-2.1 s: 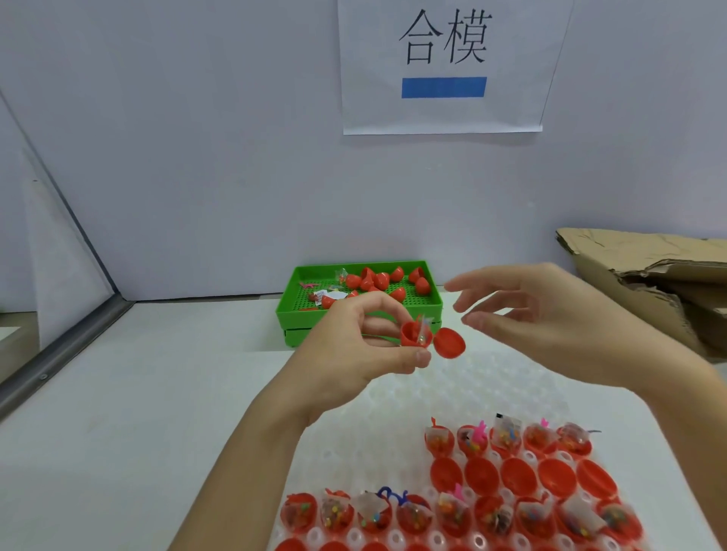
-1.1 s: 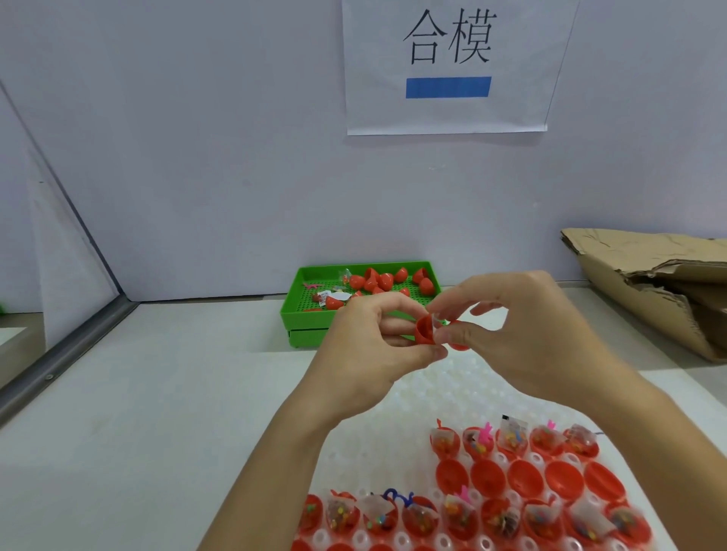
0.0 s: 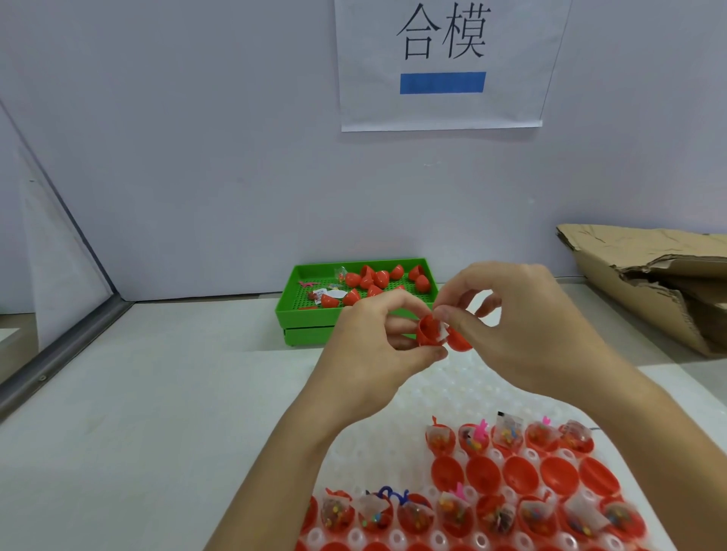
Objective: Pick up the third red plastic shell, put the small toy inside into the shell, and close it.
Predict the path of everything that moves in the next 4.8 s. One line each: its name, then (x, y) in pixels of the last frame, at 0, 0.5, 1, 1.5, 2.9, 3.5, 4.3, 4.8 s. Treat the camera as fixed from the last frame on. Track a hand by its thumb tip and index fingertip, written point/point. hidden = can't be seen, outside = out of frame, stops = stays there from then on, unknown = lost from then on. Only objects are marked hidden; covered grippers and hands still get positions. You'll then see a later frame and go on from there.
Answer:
red plastic egg shell: (442, 334) (437, 331) (441, 331) (461, 348) (453, 315) (455, 311) (445, 311) (446, 303)
small toy in clear wrapper: (437, 329) (437, 326) (440, 326) (451, 341) (439, 314) (442, 315) hidden hidden
left hand: (447, 354)/(439, 322) (452, 344)/(438, 321) (457, 346)/(444, 319) (461, 358)/(457, 329) (447, 323)/(445, 305) (448, 328)/(442, 317) (464, 343)/(448, 306) (450, 326)/(447, 288)
right hand: (438, 310)/(433, 318) (434, 330)/(429, 317) (439, 335)/(423, 316) (449, 331)/(443, 339) (477, 334)/(455, 311) (476, 326)/(458, 298) (450, 318)/(449, 295) (465, 315)/(447, 282)

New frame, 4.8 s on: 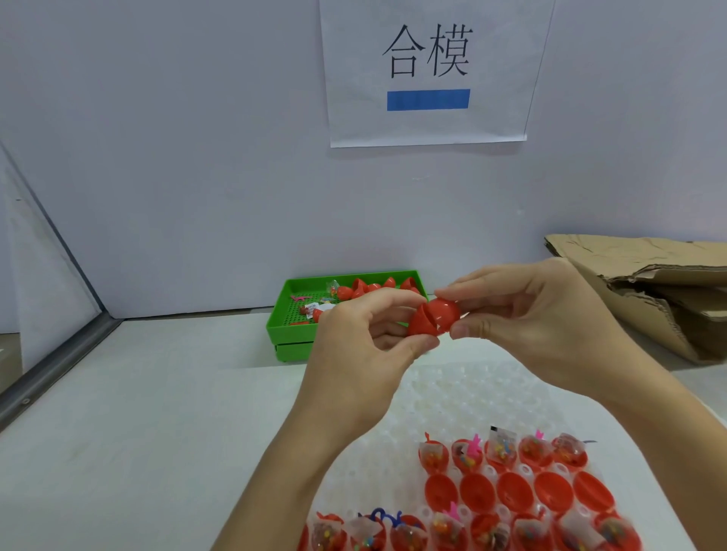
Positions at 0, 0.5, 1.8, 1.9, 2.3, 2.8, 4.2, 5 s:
red plastic egg shell: (434, 318) (433, 313) (433, 309) (434, 308) (429, 311) (425, 311) (414, 290) (410, 302)
left hand: (439, 341)/(435, 303) (433, 321)/(440, 299) (443, 328)/(445, 278) (445, 329)/(446, 279) (439, 331)/(444, 287) (432, 331)/(433, 283) (433, 304)/(426, 271) (421, 323)/(427, 284)
right hand: (453, 331)/(435, 298) (445, 327)/(435, 294) (444, 320)/(441, 296) (441, 319)/(442, 298) (440, 322)/(440, 302) (437, 323)/(443, 300) (436, 295)/(429, 265) (419, 306)/(426, 287)

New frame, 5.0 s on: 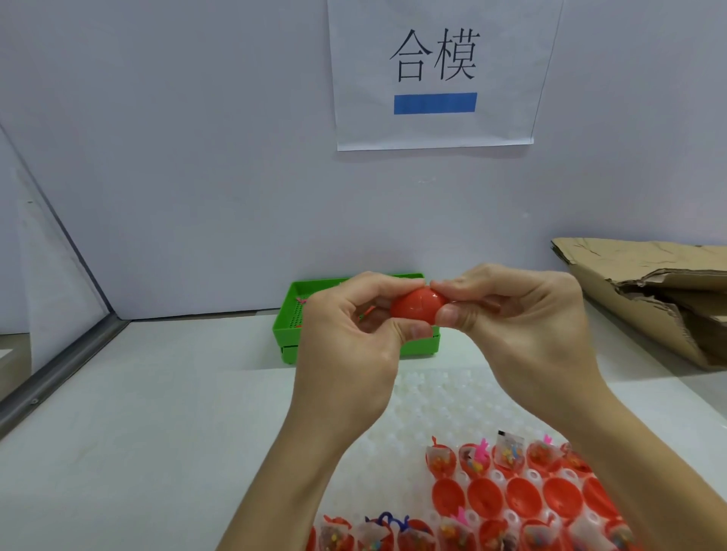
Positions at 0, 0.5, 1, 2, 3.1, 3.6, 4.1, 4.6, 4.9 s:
red plastic egg shell: (419, 306) (421, 303) (415, 305) (435, 307) (414, 292) (447, 305) (447, 311) (431, 321) (436, 318)
left hand: (429, 326)/(436, 288) (438, 308)/(437, 288) (433, 318)/(425, 285) (457, 322)/(449, 281) (397, 281)/(433, 291) (407, 281)/(452, 333) (450, 332)/(456, 281) (436, 327)/(443, 295) (448, 334)/(452, 288)
right hand: (428, 309)/(436, 290) (434, 302)/(431, 278) (433, 301)/(419, 286) (443, 274)/(402, 305) (418, 327)/(418, 264) (418, 317)/(429, 312) (429, 311)/(409, 322) (422, 294)/(389, 317) (433, 287)/(401, 324)

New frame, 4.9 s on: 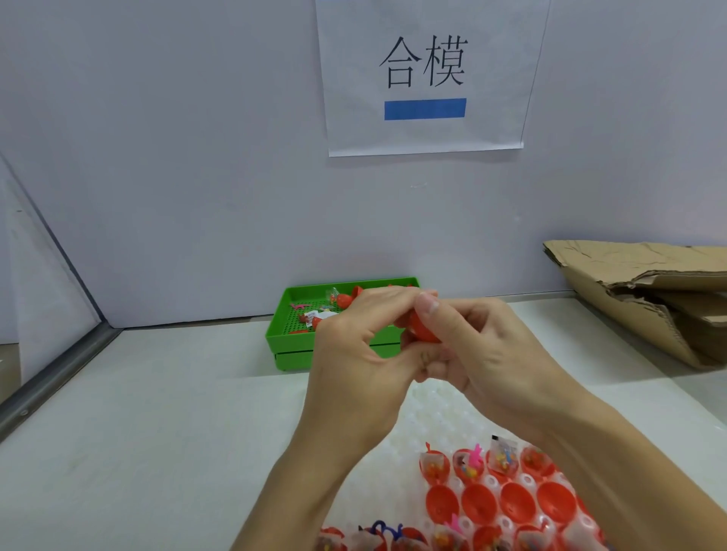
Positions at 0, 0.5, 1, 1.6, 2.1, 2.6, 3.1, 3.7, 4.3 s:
red plastic egg shell: (426, 324) (423, 321) (433, 325) (433, 325) (433, 331) (451, 309) (412, 309) (404, 305) (394, 304)
left hand: (438, 340)/(441, 293) (424, 338)/(449, 302) (432, 342)/(456, 294) (448, 347)/(454, 294) (428, 348)/(457, 311) (402, 322)/(414, 291) (427, 309)/(422, 299) (417, 306)/(412, 293) (376, 296)/(414, 306)
right hand: (421, 293)/(390, 331) (434, 287)/(376, 319) (445, 283)/(383, 304) (444, 307)/(399, 331) (441, 315)/(407, 337) (424, 336)/(416, 286) (409, 340)/(406, 275) (428, 299)/(408, 295) (431, 300)/(414, 292)

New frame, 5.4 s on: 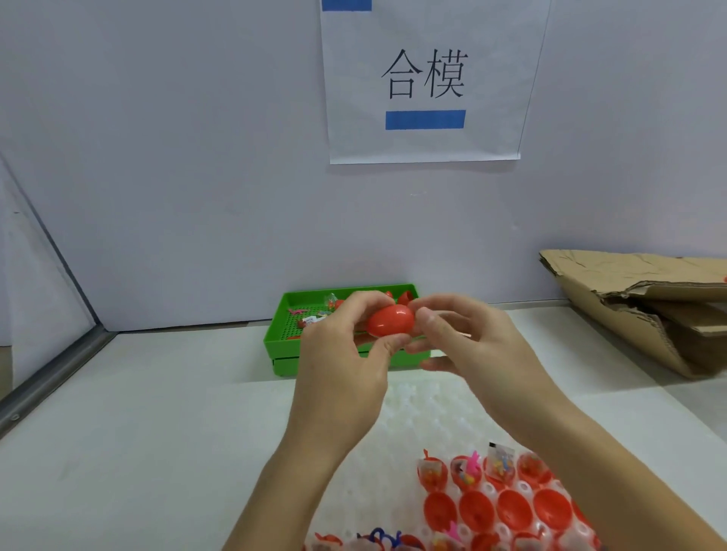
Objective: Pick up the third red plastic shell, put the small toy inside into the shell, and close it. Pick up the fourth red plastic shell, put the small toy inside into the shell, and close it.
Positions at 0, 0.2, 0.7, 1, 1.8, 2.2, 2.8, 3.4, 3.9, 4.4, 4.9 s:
red plastic egg shell: (390, 322) (392, 333) (531, 259) (581, 265) (672, 279) stops
red plastic egg shell: (436, 492) (436, 492) (436, 492) (436, 492) (436, 492) (436, 492) (435, 494) (442, 426) (437, 383) (438, 363) (438, 359)
small toy in clear wrapper: (432, 471) (432, 471) (432, 471) (432, 471) (432, 471) (432, 471) (430, 437) (428, 403) (414, 368) (427, 357) (429, 352)
left hand: (409, 332)/(405, 306) (402, 342)/(406, 308) (423, 339)/(400, 279) (417, 340)/(404, 287) (420, 375)/(431, 374) (416, 397)/(427, 404) (407, 406)/(418, 412) (429, 432)/(436, 386) (430, 390)/(419, 367) (447, 381)/(428, 356) (445, 375)/(427, 350)
right hand: (415, 310)/(405, 310) (377, 339)/(383, 325) (526, 261)/(523, 255) (584, 270)/(577, 259) (531, 291)/(494, 294) (445, 423)/(431, 426) (434, 461)/(434, 464) (434, 420)/(420, 410) (451, 352)/(439, 353) (433, 365)/(427, 354) (426, 350)/(427, 347)

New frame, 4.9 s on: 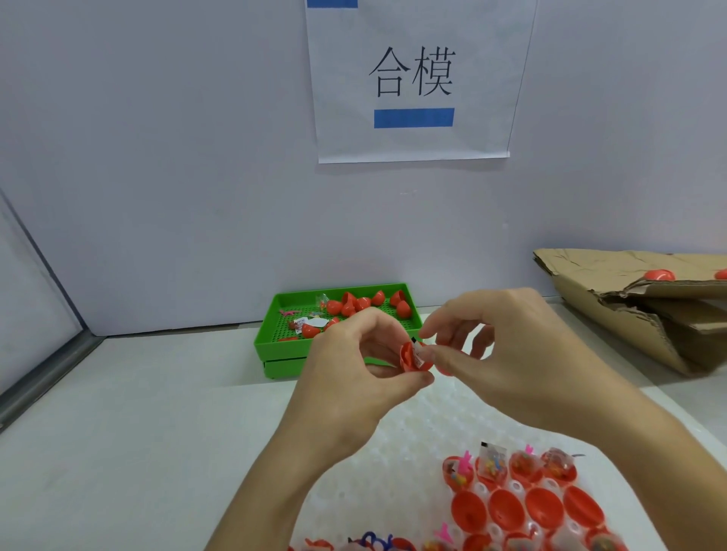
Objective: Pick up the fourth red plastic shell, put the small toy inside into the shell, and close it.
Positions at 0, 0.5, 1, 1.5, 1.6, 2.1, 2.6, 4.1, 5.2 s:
red plastic egg shell: (427, 360) (430, 354) (420, 334) (427, 336) (428, 332) (425, 325) (424, 324) (422, 312) (415, 318)
small toy in clear wrapper: (418, 353) (414, 353) (402, 333) (414, 339) (414, 336) (416, 328) (417, 324) hidden hidden
left hand: (435, 376)/(417, 350) (440, 366)/(418, 346) (424, 355)/(410, 325) (434, 358)/(424, 324) (434, 350)/(428, 325) (427, 336)/(434, 308) (436, 331)/(433, 287) (432, 336)/(420, 293) (425, 334)/(423, 291)
right hand: (416, 351)/(417, 348) (411, 349)/(410, 348) (449, 349)/(431, 323) (435, 346)/(427, 317) (441, 345)/(429, 314) (437, 341)/(429, 309) (432, 338)/(426, 305) (435, 334)/(430, 293) (427, 329)/(419, 289)

